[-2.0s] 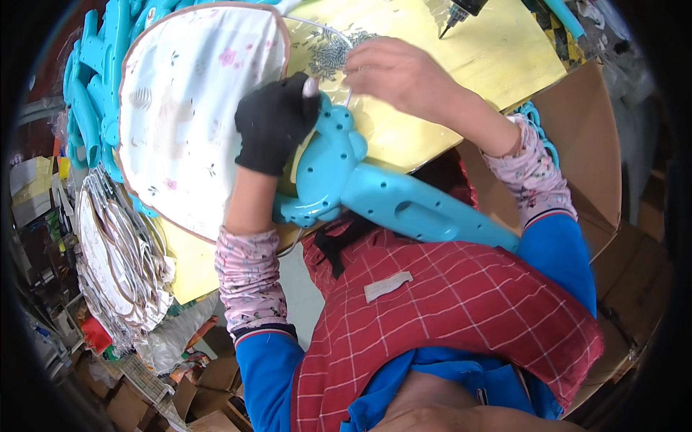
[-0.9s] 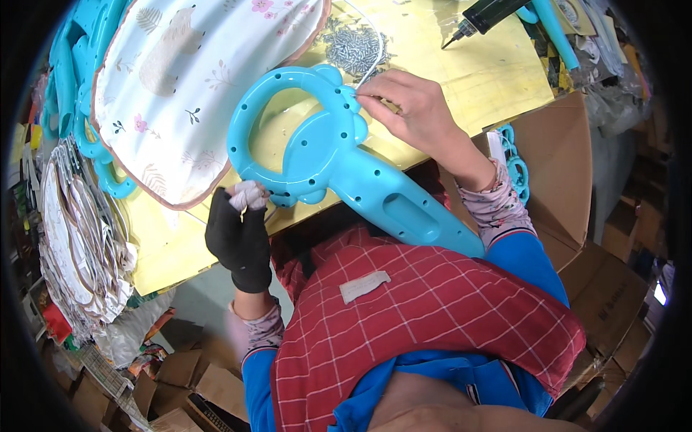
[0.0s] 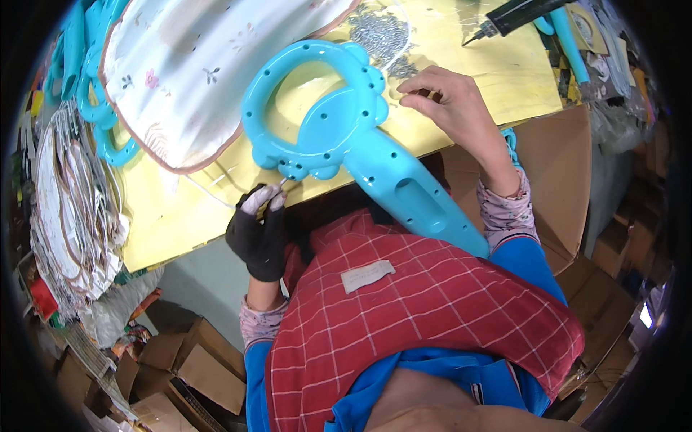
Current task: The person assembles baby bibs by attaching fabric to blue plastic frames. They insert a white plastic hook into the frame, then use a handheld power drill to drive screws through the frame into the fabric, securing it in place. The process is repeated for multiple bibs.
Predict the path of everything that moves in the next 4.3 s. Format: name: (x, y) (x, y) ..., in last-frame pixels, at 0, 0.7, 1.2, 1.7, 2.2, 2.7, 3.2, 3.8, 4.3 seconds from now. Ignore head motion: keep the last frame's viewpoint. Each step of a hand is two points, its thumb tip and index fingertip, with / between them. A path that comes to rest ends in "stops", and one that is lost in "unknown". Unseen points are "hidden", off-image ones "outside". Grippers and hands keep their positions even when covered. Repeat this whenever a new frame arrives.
black electric screwdriver: (521, 12) (521, 12) (521, 12) outside outside outside (111, 325) (109, 270) outside
blue plastic ring frame: (359, 146) (359, 146) (359, 146) (360, 133) (362, 134) (362, 136) (375, 144) (375, 129) (368, 133)
printed white fabric on wire: (200, 59) (200, 59) (200, 59) (200, 59) (200, 59) (200, 59) (200, 59) (200, 59) (227, 23)
left hand: (280, 195)/(267, 189) (295, 185)/(299, 166) (300, 189)/(301, 165) (397, 163)/(421, 151) (399, 182)/(422, 166) (400, 186)/(422, 166) (411, 146)/(423, 130) (401, 160)/(414, 146) (182, 142)/(174, 120)
right hand: (409, 96)/(405, 86) (401, 76)/(399, 62) (413, 68)/(408, 52) outside (507, 57)/outside (446, 45)/outside (310, 204)/(242, 101) (324, 149)/(267, 80) outside

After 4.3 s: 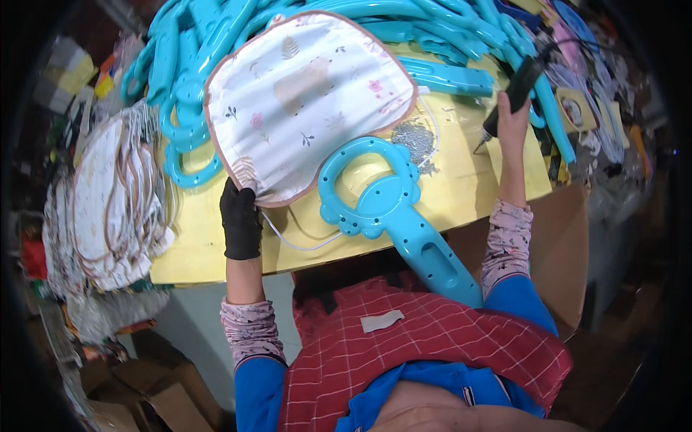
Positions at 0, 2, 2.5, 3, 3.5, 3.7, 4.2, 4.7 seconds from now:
black electric screwdriver: (517, 93) (507, 105) stops
blue plastic ring frame: (396, 214) (509, 263) hidden hidden hidden hidden hidden hidden
printed white fabric on wire: (303, 106) (490, 280) hidden hidden hidden hidden hidden hidden
blue plastic ring frame: (188, 117) (177, 117) (255, 237) (442, 171) (429, 191) (423, 195) (409, 190) (492, 235)
printed white fabric on wire: hidden (94, 182) (94, 182) (88, 188) (233, 150) (242, 144) (233, 143) (228, 156)
left hand: (249, 189)/(244, 170) (189, 178)/(176, 165) (194, 247)/(223, 242) (106, 200)/(99, 193) (332, 246)/(338, 222) (334, 246)/(340, 225) (313, 244)/(319, 222) (316, 237)/(315, 222)
right hand: (501, 93)/(511, 92) (505, 273)/(504, 275) (395, 179)/(364, 171) (475, 211)/(459, 183) (428, 192)/(421, 195) (420, 192)/(411, 193) (400, 201)/(410, 181) (507, 232)/(514, 229)

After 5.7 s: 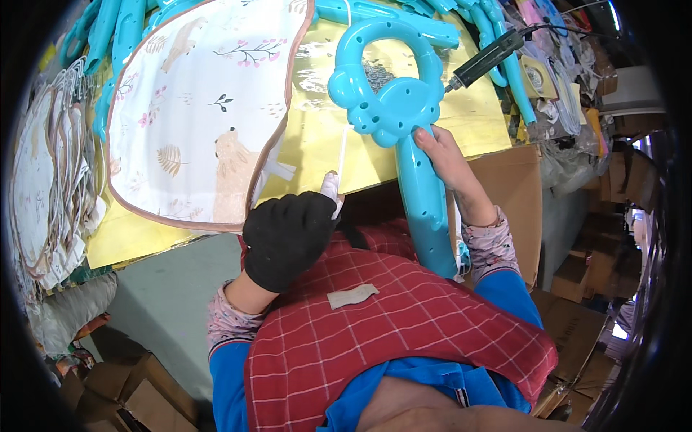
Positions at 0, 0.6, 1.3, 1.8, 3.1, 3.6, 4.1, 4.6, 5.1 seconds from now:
blue plastic ring frame: (413, 132) (394, 134) (323, 171) (331, 196) (346, 161) stops
printed white fabric on wire: (203, 113) (187, 105) (200, 77) (247, 70) (243, 59) stops
left hand: (329, 200)/(332, 176) (299, 201)/(304, 176) (305, 98)/(295, 85) (293, 129)/(258, 139) (330, 84)/(337, 76) (246, 164)/(239, 154) (281, 199)/(281, 188) (279, 201)/(285, 190) (357, 202)/(379, 186)
right hand: (414, 131)/(403, 140) (386, 141)/(379, 134) (334, 102)/(340, 92) (338, 146)/(355, 129) (397, 116)/(401, 114) (395, 116)/(398, 114) (396, 115)/(398, 112) (368, 116)/(369, 110) (491, 56)/(507, 56)

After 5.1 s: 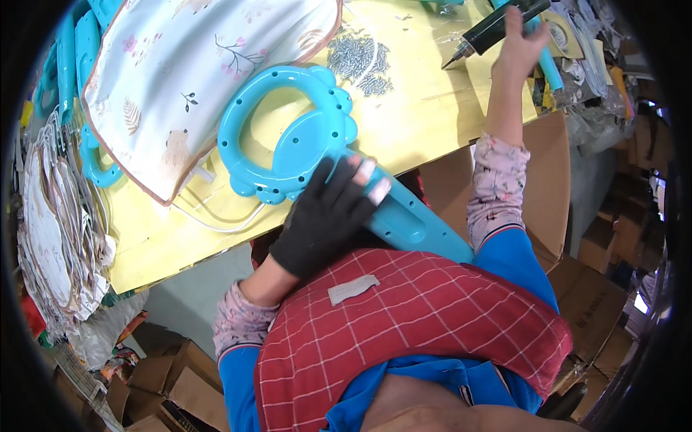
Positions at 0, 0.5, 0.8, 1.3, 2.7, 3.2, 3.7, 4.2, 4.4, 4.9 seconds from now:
black electric screwdriver: (502, 24) (487, 32) (453, 18) outside (97, 296) (87, 221) (507, 7) (484, 17) stops
blue plastic ring frame: (329, 162) (327, 150) (326, 151) (327, 152) (341, 151) (337, 146) (338, 153) (487, 99) (531, 163) (499, 183)
printed white fabric on wire: (189, 76) (189, 76) (189, 76) (189, 76) (189, 76) (189, 76) (192, 35) (510, 251) (473, 211) (483, 192)
blue plastic ring frame: hidden hidden hidden hidden hidden (91, 122) (91, 122) (94, 128) (95, 131) (97, 135)
left hand: (356, 203)/(377, 187) (365, 192)/(394, 183) (365, 194)/(392, 183) (364, 196)/(390, 182) (382, 174)/(390, 165) (360, 191)/(368, 175) (152, 168)/(140, 141) (468, 214)/(514, 207) (350, 167)/(410, 149) (136, 186)/(118, 166)
right hand: (507, 12)/(525, 11) (553, 68)/(470, 5) (533, 109)/outside (448, 72)/(375, 9) (254, 220)/(198, 119) (392, 85)/(239, 18) (488, 13)/(492, 9) (497, 264)/(476, 243) (480, 252)/(467, 237) (482, 210)/(483, 208)

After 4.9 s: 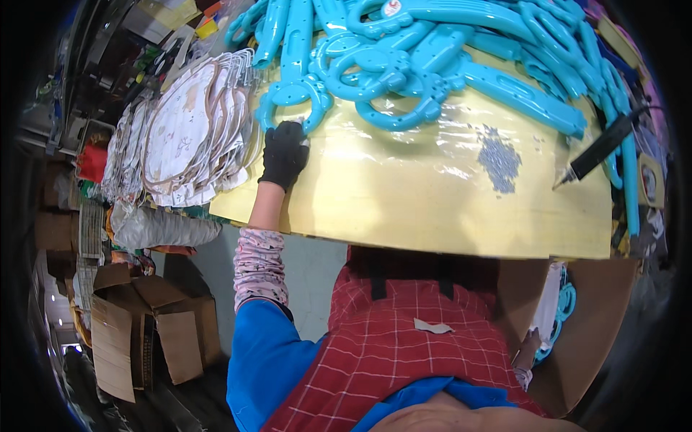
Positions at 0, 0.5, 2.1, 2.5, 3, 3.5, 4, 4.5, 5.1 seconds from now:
blue plastic ring frame: (294, 80) (316, 138) (526, 221) (520, 221) (436, 246) (435, 255) (438, 274) (450, 252) (458, 239)
printed white fabric on wire: (184, 121) (184, 121) (384, 123) (360, 126) (357, 97) (388, 110) (423, 118) (404, 105) (411, 100)
left hand: (304, 144)/(300, 118) (265, 221)/(264, 199) (438, 247)/(448, 233) (434, 248)/(443, 226) (343, 198)/(334, 191) (439, 193)/(422, 170) (432, 210)/(408, 195) (469, 168)/(459, 162) (487, 154)/(496, 142)
right hand: (537, 328)/(537, 327) (542, 215)/(575, 208) (525, 223)/(511, 222) (511, 225)/(506, 218) (440, 243)/(466, 234) (495, 218)/(506, 211) (464, 231)/(490, 228) (489, 200)/(496, 193) (511, 196)/(513, 193)

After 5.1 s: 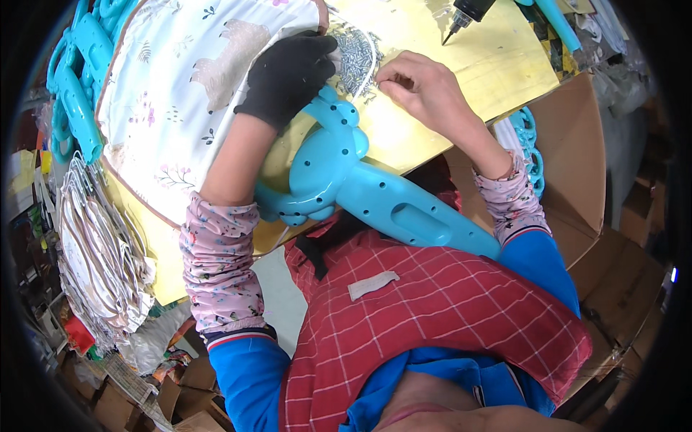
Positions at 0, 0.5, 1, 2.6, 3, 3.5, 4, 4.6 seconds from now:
black electric screwdriver: (471, 9) (471, 9) outside (490, 56) (510, 57) (513, 90) (505, 100) (452, 20)
blue plastic ring frame: (346, 181) (346, 181) (346, 181) (347, 153) stops
left hand: (326, 63)/(327, 44) (254, 209)/(250, 203) (298, 228)/(294, 219) (388, 191)/(411, 174) stops
right hand: (385, 84)/(385, 80) (369, 105)/(354, 97) (476, 17)/outside (499, 101)/(387, 10) (573, 127)/outside (561, 189)/(474, 16) (545, 194)/(463, 36) (441, 56)/(344, 7)

